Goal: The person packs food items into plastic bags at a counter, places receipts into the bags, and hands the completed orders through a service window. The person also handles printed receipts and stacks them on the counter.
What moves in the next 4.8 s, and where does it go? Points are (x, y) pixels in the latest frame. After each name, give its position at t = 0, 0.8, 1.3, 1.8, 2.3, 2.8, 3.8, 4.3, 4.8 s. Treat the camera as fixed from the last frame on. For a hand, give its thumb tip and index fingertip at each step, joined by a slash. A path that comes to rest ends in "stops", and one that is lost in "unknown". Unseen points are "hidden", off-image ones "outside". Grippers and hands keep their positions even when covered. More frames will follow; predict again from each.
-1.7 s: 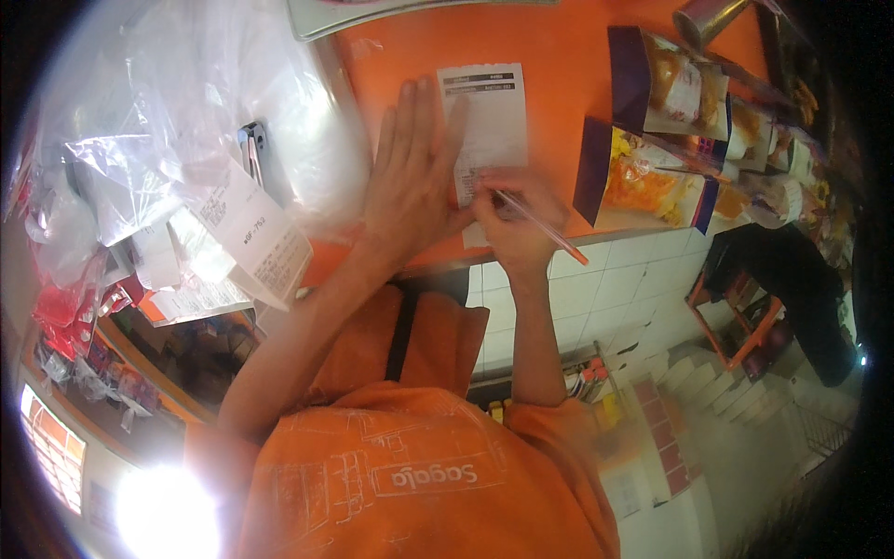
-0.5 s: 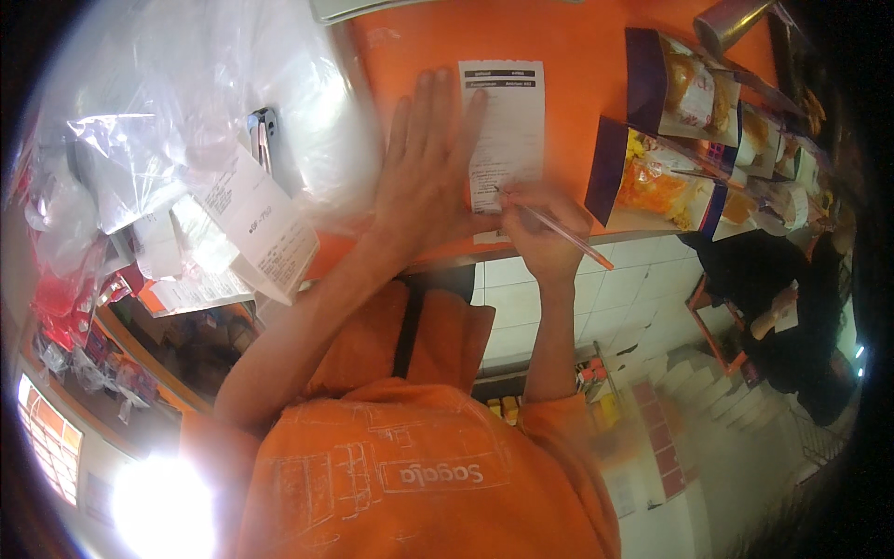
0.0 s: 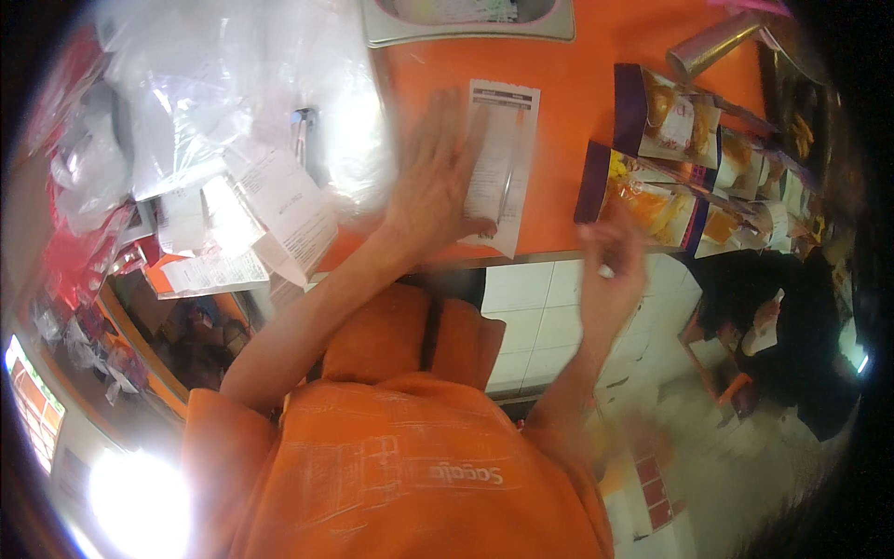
purple and orange food box: (640, 200) (641, 208) (632, 202) (636, 210) (641, 219) (621, 207) (638, 288) (185, 316) (179, 366)
clear plastic carry bag: hidden hidden hidden hidden hidden hidden (179, 131) (160, 138) (161, 173)
left hand: (490, 210)/(484, 104) (618, 178)/(585, 113) (537, 166)/(562, 126) (552, 225)/(562, 193) (606, 250)/(567, 208) (575, 237)/(553, 196) (122, 175)/(123, 138) (168, 260)/(143, 221) (106, 243)/(120, 229)
right hand: (581, 232)/(611, 207) (663, 177)/(722, 174) (694, 207)/(697, 194) (707, 230)/(684, 211) (676, 230)/(678, 211) (646, 223)/(655, 203) (611, 312)/(641, 247) (196, 316)/(216, 256) (196, 344)/(221, 306)

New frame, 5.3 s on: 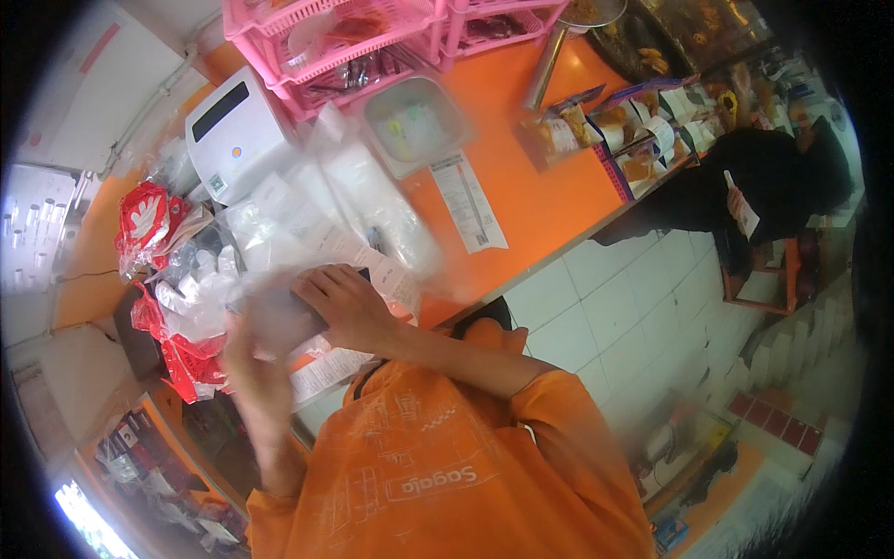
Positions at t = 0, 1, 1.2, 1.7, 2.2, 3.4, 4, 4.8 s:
purple and orange food box: (296, 310) (400, 260) (410, 270) (353, 342) (375, 342) (348, 354) stops
purple and orange food box: (557, 133) (557, 133) (557, 133) (557, 133) (557, 133) (559, 135) (559, 181) (569, 198)
clear plastic carry bag: (279, 310) (406, 258) (402, 271) (358, 333) (359, 328) (338, 352) stops
left hand: (274, 315)/(278, 289) (295, 260)/(281, 223) (306, 254)/(293, 217) (271, 328)/(336, 305) (342, 342)/(319, 325) (319, 422)/(280, 413) (500, 181)/(487, 150) (519, 223)/(535, 198)
right hand: (310, 317)/(298, 292) (420, 273)/(404, 248) (431, 275)/(413, 252) (354, 333)/(338, 306) (391, 295)/(389, 283) (535, 184)/(545, 156) (566, 168)/(600, 137) (638, 189)/(619, 195)

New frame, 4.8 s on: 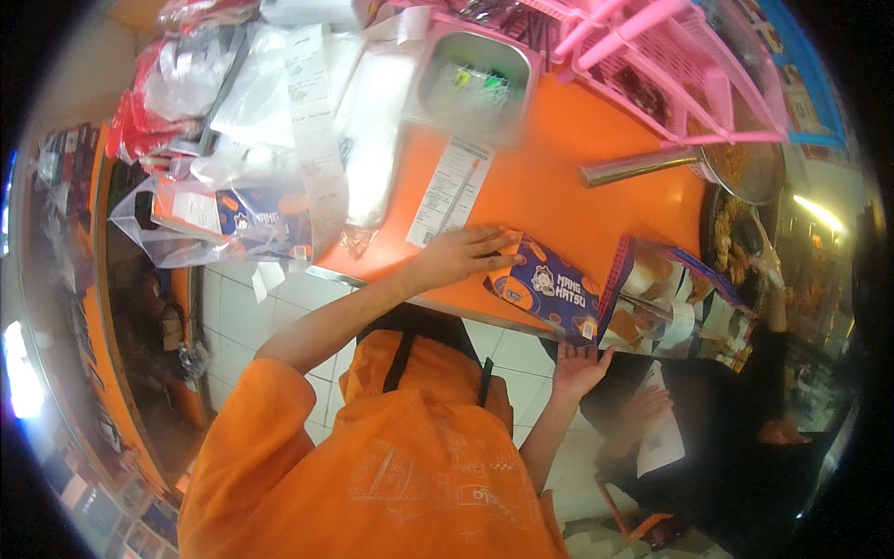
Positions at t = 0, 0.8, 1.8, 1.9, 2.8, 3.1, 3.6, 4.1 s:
purple and orange food box: (548, 286) (537, 286) (183, 216) (200, 229) (235, 232) (241, 237) (157, 228) (354, 296)
clear plastic carry bag: (223, 217) (223, 217) (191, 236) (206, 247) (280, 220) (277, 226) (209, 236) (452, 309)
left hand: (482, 261)/(515, 255) (518, 307)/(496, 253) (125, 203)/(150, 193) (139, 192)/(164, 170) (256, 233)/(264, 211) (258, 238)/(259, 219) (140, 286)/(156, 275) (293, 366)/(329, 363)
right hand: (611, 342)/(592, 328) (551, 304)/(583, 259) (237, 247)/(239, 191) (248, 252)/(242, 198) (285, 207)/(317, 187) (303, 189)/(320, 179) (240, 270)/(246, 257) (643, 448)/(691, 374)

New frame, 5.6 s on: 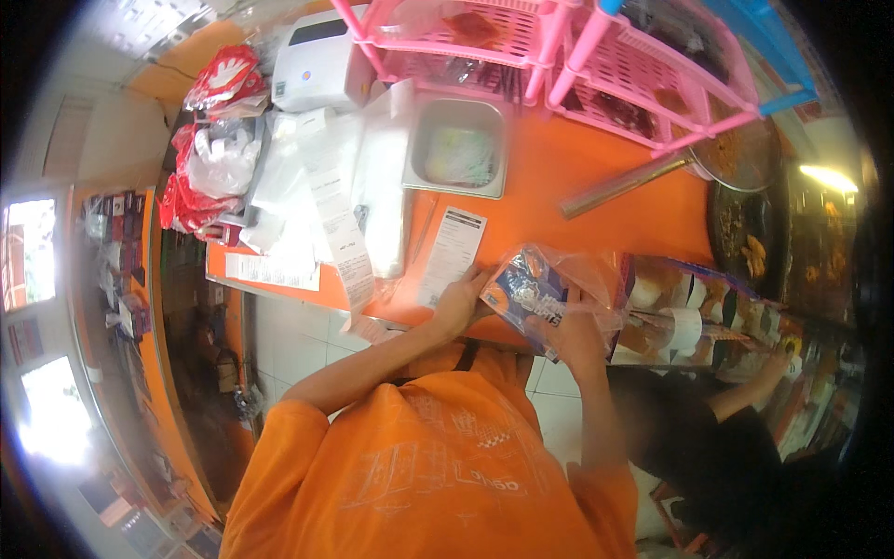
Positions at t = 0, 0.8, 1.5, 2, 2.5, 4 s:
purple and orange food box: (538, 296) (547, 330) (537, 320) stops
clear plastic carry bag: (555, 293) (547, 330) (545, 321) stops
clear disposable plastic glove: hidden hidden (231, 155) (247, 132) (298, 155) (266, 250)
left hand: (500, 310)/(492, 265) (464, 335)/(461, 318) (232, 175)/(232, 166) (219, 165)/(220, 153) (219, 184)/(219, 180) (269, 237)/(269, 230)
right hand: (532, 319)/(571, 274) (571, 393)/(578, 372) (450, 250)/(482, 223) (250, 113)/(264, 105) (283, 148)/(293, 146) (271, 233)/(264, 225)

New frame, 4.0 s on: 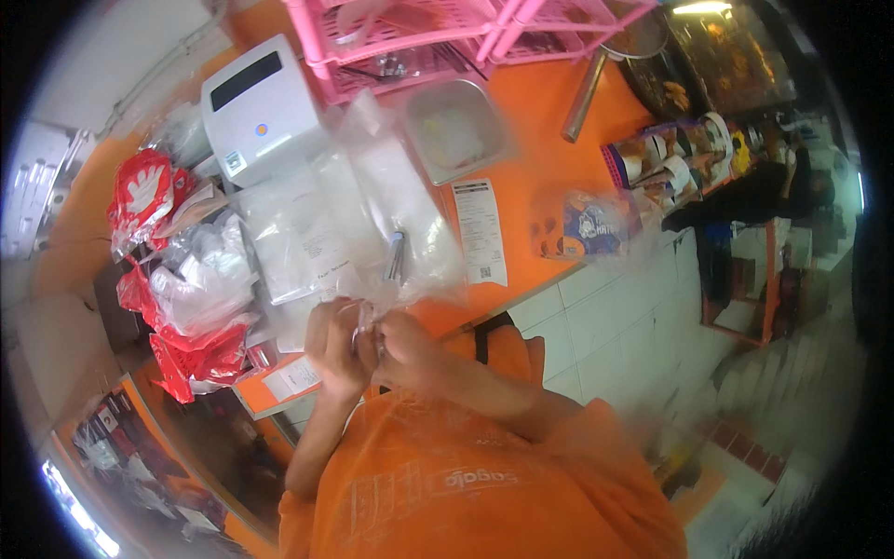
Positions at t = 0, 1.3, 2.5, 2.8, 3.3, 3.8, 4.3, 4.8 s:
short order receipt with QR code: (481, 232) (480, 236) (610, 231) (600, 234) (578, 222) (579, 223) (599, 227) (597, 234)
purple and orange food box: (584, 226) (584, 226) (599, 223) (583, 225) (581, 214) (595, 225) (603, 223) (604, 233)
clear disposable plastic glove: (363, 328) (613, 269) (656, 252) hidden hidden hidden hidden hidden
left hand: (358, 312)/(356, 304) (514, 241)/(493, 244) (593, 224)/(579, 211) (640, 250)/(637, 244) (617, 243)/(610, 233) (595, 241)/(592, 226) (651, 249)/(649, 241) (643, 266)/(625, 213)
right hand: (353, 308)/(336, 307) (620, 275)/(614, 261) (637, 234)/(629, 224) (613, 238)/(592, 224) (594, 215)/(583, 187) (671, 250)/(672, 246) (662, 249)/(665, 223) (624, 244)/(607, 215)

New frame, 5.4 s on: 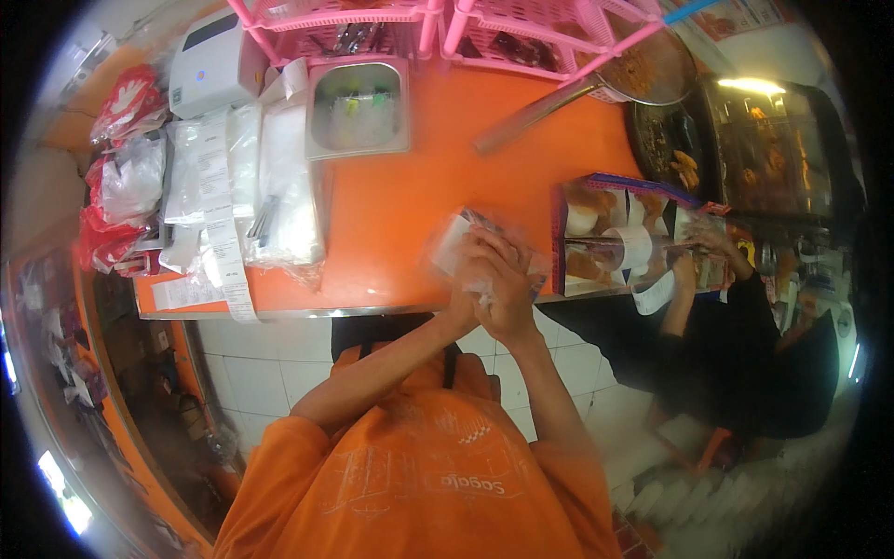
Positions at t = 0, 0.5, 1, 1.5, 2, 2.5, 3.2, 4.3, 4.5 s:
short order receipt with QR code: (458, 247) (449, 242) (561, 352) (296, 263) (356, 273) (356, 272) hidden (349, 268) (347, 269)
purple and orange food box: (489, 256) (483, 269) (464, 318) (337, 262) (349, 275) (347, 273) (331, 261) (344, 268) (344, 267)
clear plastic carry bag: (489, 259) (483, 269) (445, 258) (320, 253) (339, 281) (337, 281) stops
small white cable tie: hidden hidden hidden hidden hidden (383, 98) (349, 273) (338, 288) (336, 289)
left hand: (516, 291)/(507, 246) (498, 267)/(501, 255) (643, 229)/(583, 211) (279, 229)/(273, 233) (328, 298)/(336, 287) (328, 306)/(338, 285) (322, 306)/(330, 284) (320, 308)/(319, 296) (321, 309)/(321, 297)
right hand: (469, 275)/(463, 268) (621, 298)/(591, 257) (475, 189)/(451, 164) (396, 368)/(395, 359) (367, 110)/(366, 110) (390, 99)/(392, 98) (358, 283)/(350, 277) (349, 289)/(346, 280) (349, 291)/(344, 280)

